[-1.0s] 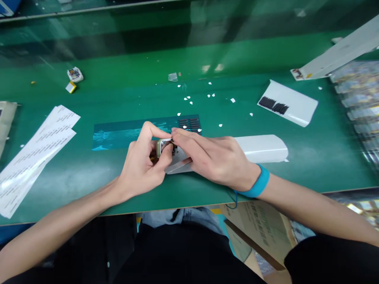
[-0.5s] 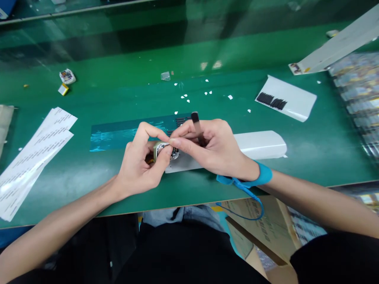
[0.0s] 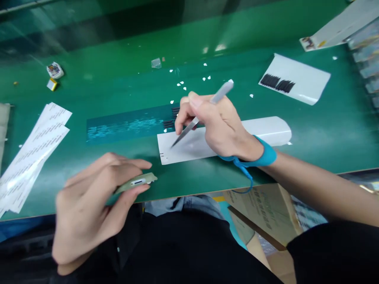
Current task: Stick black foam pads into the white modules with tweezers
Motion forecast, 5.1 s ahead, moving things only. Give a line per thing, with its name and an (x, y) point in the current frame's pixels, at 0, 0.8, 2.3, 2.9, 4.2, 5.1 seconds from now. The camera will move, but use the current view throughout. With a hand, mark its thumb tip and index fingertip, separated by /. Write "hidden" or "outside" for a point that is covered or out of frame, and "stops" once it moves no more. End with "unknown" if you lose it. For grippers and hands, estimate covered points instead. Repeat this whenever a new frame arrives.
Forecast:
metal tweezers: (201, 115) (177, 128) (190, 111) (190, 109) (194, 97) (205, 94)
white module with yellow battery: (154, 157) (157, 172) (167, 159) (166, 155) (166, 130) (162, 134)
right hand: (178, 94)/(178, 139) (155, 134)/(168, 151) (167, 115)/(174, 142) (167, 113)/(173, 140) (174, 109)/(186, 123) (183, 95)/(174, 96)

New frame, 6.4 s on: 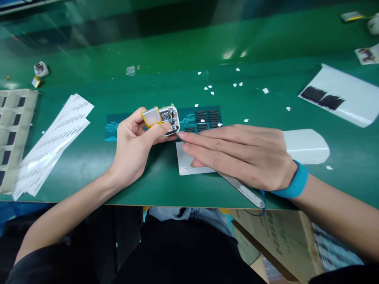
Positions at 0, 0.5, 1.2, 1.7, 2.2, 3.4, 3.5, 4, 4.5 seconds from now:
metal tweezers: (221, 172) (232, 171) (222, 167) (217, 170) hidden (208, 155) (215, 155) (212, 165) (214, 167)
white module with yellow battery: (168, 121) (171, 118) (133, 71) (119, 64) stops
white module with yellow battery: (374, 25) (374, 25) (374, 25) (374, 25) (374, 25) (181, 128) (181, 127) (183, 133) (182, 135)
left hand: (172, 124)/(157, 126) (177, 120)/(168, 112) (137, 79)/(125, 67) (135, 89)/(135, 79) (161, 104)/(161, 106) (191, 131)/(198, 120) (193, 133)/(199, 119) (190, 133)/(196, 128) (183, 138)/(195, 126)
right hand: (192, 156)/(179, 156) (196, 155)/(177, 151) (192, 152)/(183, 148) (187, 160)/(181, 150) (296, 40)/(250, 43) (188, 140)/(184, 120) (189, 139)/(189, 119) (193, 144)/(187, 135) (195, 146)/(183, 133)

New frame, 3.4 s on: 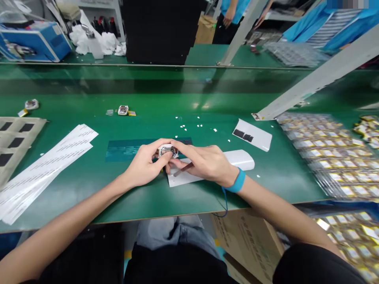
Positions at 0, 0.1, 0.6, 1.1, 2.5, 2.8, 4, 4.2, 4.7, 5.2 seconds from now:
metal tweezers: (186, 167) (190, 167) (189, 173) (190, 174) (195, 157) (199, 162) (185, 179) (202, 167) (200, 145) (196, 155)
white module with yellow battery: (168, 151) (168, 151) (169, 156) (168, 157) (169, 160) (170, 163) (166, 162) (168, 166) (171, 162) (177, 208)
left hand: (174, 152)/(178, 146) (176, 153)/(179, 145) (174, 153)/(177, 150) (170, 156)/(177, 149) (174, 159)/(179, 154) (180, 156)/(180, 156) (172, 156)/(169, 157) (172, 160)/(170, 160) (177, 160)/(179, 154) (173, 202)/(181, 203)
right hand: (173, 158)/(170, 145) (174, 157)/(173, 144) (176, 161)/(172, 154) (177, 162)/(170, 152) (181, 150)/(180, 150) (183, 150)/(178, 152) (185, 162)/(169, 155) (184, 154)/(173, 151) (183, 148)/(179, 160) (181, 155)/(185, 168)

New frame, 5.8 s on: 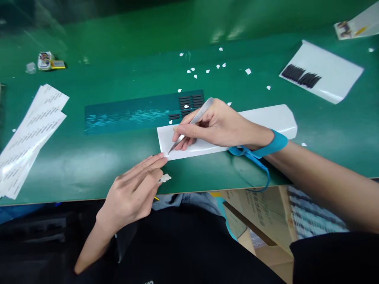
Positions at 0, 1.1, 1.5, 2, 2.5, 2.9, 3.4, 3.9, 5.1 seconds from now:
metal tweezers: (191, 125) (216, 96) (238, 100) (230, 101) (233, 99) (217, 83) (205, 90) hidden (199, 152)
white module with yellow battery: (162, 178) (154, 172) (178, 151) (179, 150) (178, 149) (150, 109) (162, 122) (168, 126) (147, 104)
left hand: (155, 178)/(168, 175) (155, 170)/(164, 158) (181, 163)/(193, 131) (182, 162)/(192, 131) (181, 155)/(193, 137) (161, 112)/(166, 113) (169, 120)/(171, 121) (171, 125)/(175, 125) (151, 104)/(134, 113)
right hand: (170, 137)/(177, 148) (193, 98)/(194, 119) (209, 107)/(202, 131) (202, 107)/(199, 134) (202, 114)/(198, 139) (192, 98)/(189, 118) (189, 97)/(186, 115) (188, 98)/(175, 98) (176, 138)/(167, 133)

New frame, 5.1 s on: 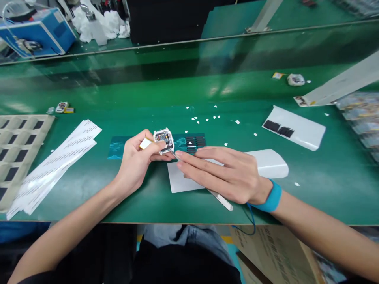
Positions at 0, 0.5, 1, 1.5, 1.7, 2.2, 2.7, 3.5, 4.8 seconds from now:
metal tweezers: (204, 183) (204, 186) (207, 174) (211, 171) (207, 169) (249, 118) (227, 136) (195, 161) (203, 160)
white module with yellow battery: (164, 141) (162, 144) (160, 140) (161, 129) (137, 102) (129, 103) stops
white module with yellow battery: (296, 80) (296, 80) (296, 80) (296, 80) (296, 80) (296, 80) (248, 108) (178, 149) (176, 165)
left hand: (168, 143)/(155, 148) (170, 145)/(155, 152) (176, 136)/(161, 141) (163, 130)/(150, 119) (147, 116)/(137, 99) (142, 120)/(146, 118) (147, 123)/(150, 121) (173, 146)/(176, 139) (184, 161)/(188, 161)
right hand: (186, 170)/(179, 165) (186, 171)/(179, 168) (194, 162)/(181, 156) (196, 160)/(179, 153) (193, 160)/(179, 154) (232, 114)/(216, 109) (264, 80)/(276, 71) (179, 160)/(179, 141) (191, 154)/(184, 152)

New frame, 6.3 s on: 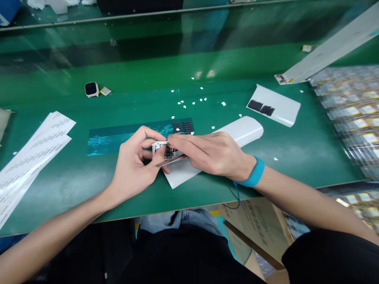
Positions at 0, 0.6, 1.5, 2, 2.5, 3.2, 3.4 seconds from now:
metal tweezers: (176, 159) (185, 139) (183, 152) (182, 149) (215, 134) (208, 133) (210, 133)
white module with yellow battery: (165, 150) (167, 154) (170, 200) (170, 200) (170, 174) (181, 177) (179, 175)
left hand: (174, 147)/(163, 144) (170, 149)/(163, 153) (166, 198)/(176, 195) (164, 197)/(175, 190) (178, 182)/(179, 165) (190, 186)/(193, 163) (182, 176)/(190, 165)
right hand: (189, 143)/(169, 142) (170, 145)/(173, 150) (166, 157)/(179, 176) (163, 154)/(173, 172) (197, 135)/(192, 157) (187, 138)/(189, 159) (192, 146)/(188, 162)

